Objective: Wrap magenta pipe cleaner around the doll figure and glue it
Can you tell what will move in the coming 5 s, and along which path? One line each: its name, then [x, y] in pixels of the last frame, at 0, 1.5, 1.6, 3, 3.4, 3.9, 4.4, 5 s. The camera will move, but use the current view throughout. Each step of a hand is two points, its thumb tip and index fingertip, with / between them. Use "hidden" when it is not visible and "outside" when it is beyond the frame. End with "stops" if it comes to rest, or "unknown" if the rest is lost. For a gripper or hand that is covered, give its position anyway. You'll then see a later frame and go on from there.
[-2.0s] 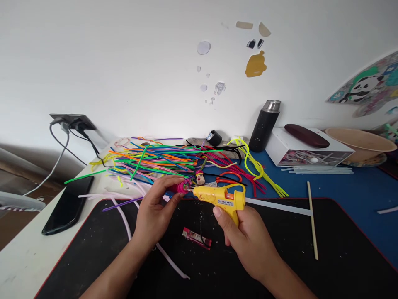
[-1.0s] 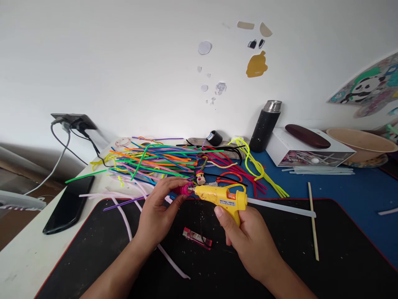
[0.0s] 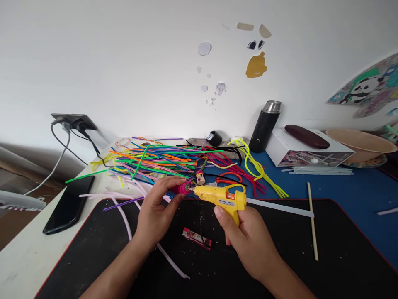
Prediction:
yellow hot glue gun: [223, 199] [239, 189] [241, 190] [237, 190] [234, 190] [230, 196] [235, 211] [235, 211]
magenta pipe cleaner coil (doll body): [182, 189] [166, 179] [169, 181] [176, 185] [176, 185] [171, 184] stops
left hand: [181, 191]/[185, 184] [171, 180]/[170, 174] [173, 181]/[172, 175] [179, 188]/[182, 179] [180, 188]/[183, 179] [175, 186]/[178, 177] stops
right hand: [215, 206]/[227, 232] [240, 184]/[228, 191] [242, 186]/[229, 194] [247, 177]/[232, 190] [234, 190]/[238, 204] [238, 192]/[237, 198] [203, 178]/[201, 166] [199, 182]/[202, 173]

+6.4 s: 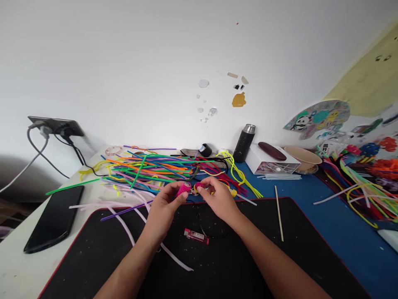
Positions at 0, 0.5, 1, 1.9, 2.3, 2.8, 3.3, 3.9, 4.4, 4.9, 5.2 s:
magenta pipe cleaner coil (doll body): [183, 190] [198, 202] [198, 200] [204, 203] stops
doll head with pink and yellow hat: [199, 188] [213, 187] [215, 188] [215, 192] stops
left hand: [190, 191]/[186, 186] [204, 204]/[201, 199] [201, 201]/[199, 194] [205, 208]/[204, 199] stops
right hand: [199, 188]/[200, 186] [214, 183]/[213, 183] [216, 184]/[215, 184] [215, 186]/[214, 186] stops

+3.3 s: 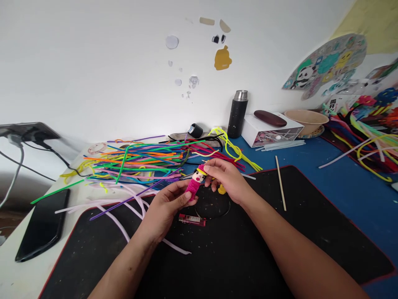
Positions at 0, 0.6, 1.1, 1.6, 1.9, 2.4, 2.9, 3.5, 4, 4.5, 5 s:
magenta pipe cleaner coil (doll body): [193, 188] [193, 188] [192, 188] [192, 187] [192, 187] [191, 187] [185, 184] stops
left hand: [193, 192]/[193, 183] [193, 192]/[194, 184] [194, 193]/[194, 183] [194, 193]/[194, 183] [193, 191]/[193, 181] [194, 192]/[194, 181] [187, 186]/[184, 179] [183, 186]/[183, 180] [182, 185]/[184, 179] [184, 184]/[182, 179] [186, 184]/[183, 180]
right hand: [202, 167]/[204, 169] [202, 168]/[204, 170] [201, 168]/[204, 171] [202, 167]/[203, 169] [201, 167]/[202, 168] [201, 165]/[202, 169] [200, 168]/[199, 169] [198, 173]/[195, 171] [199, 174]/[197, 176] [200, 175]/[198, 178] [200, 174]/[200, 180]

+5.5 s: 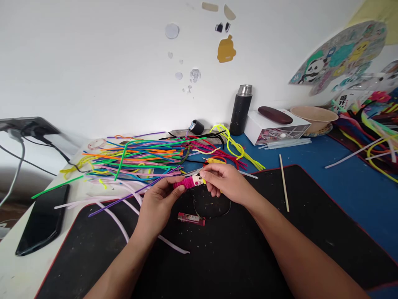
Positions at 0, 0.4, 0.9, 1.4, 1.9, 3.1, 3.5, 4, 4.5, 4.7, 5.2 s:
magenta pipe cleaner coil (doll body): [186, 183] [187, 182] [187, 182] [187, 182] [190, 186] [195, 196] stops
left hand: [187, 184]/[184, 179] [188, 185]/[185, 180] [189, 185]/[185, 180] [190, 184]/[186, 180] [193, 188]/[188, 180] [201, 198]/[194, 178] [200, 198]/[192, 176] [200, 198]/[190, 174] stops
right hand: [199, 173]/[200, 179] [198, 172]/[201, 179] [198, 172]/[200, 177] [200, 166]/[196, 172] [200, 166]/[196, 174] [199, 170]/[192, 170] stops

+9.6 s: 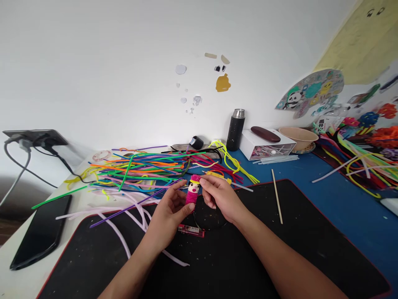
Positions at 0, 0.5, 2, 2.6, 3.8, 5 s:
doll head with pink and yellow hat: [194, 184] [192, 182] [189, 177] [193, 179] [193, 180] [200, 184]
left hand: [196, 202]/[188, 183] [194, 200]/[186, 181] [183, 193]/[188, 185] [186, 196]/[190, 187] [188, 198]/[190, 181] [193, 199]/[191, 185]
right hand: [199, 178]/[195, 182] [201, 176]/[202, 188] [196, 181]/[190, 183] [195, 184]/[189, 188] [193, 184]/[192, 194] [207, 170]/[200, 178]

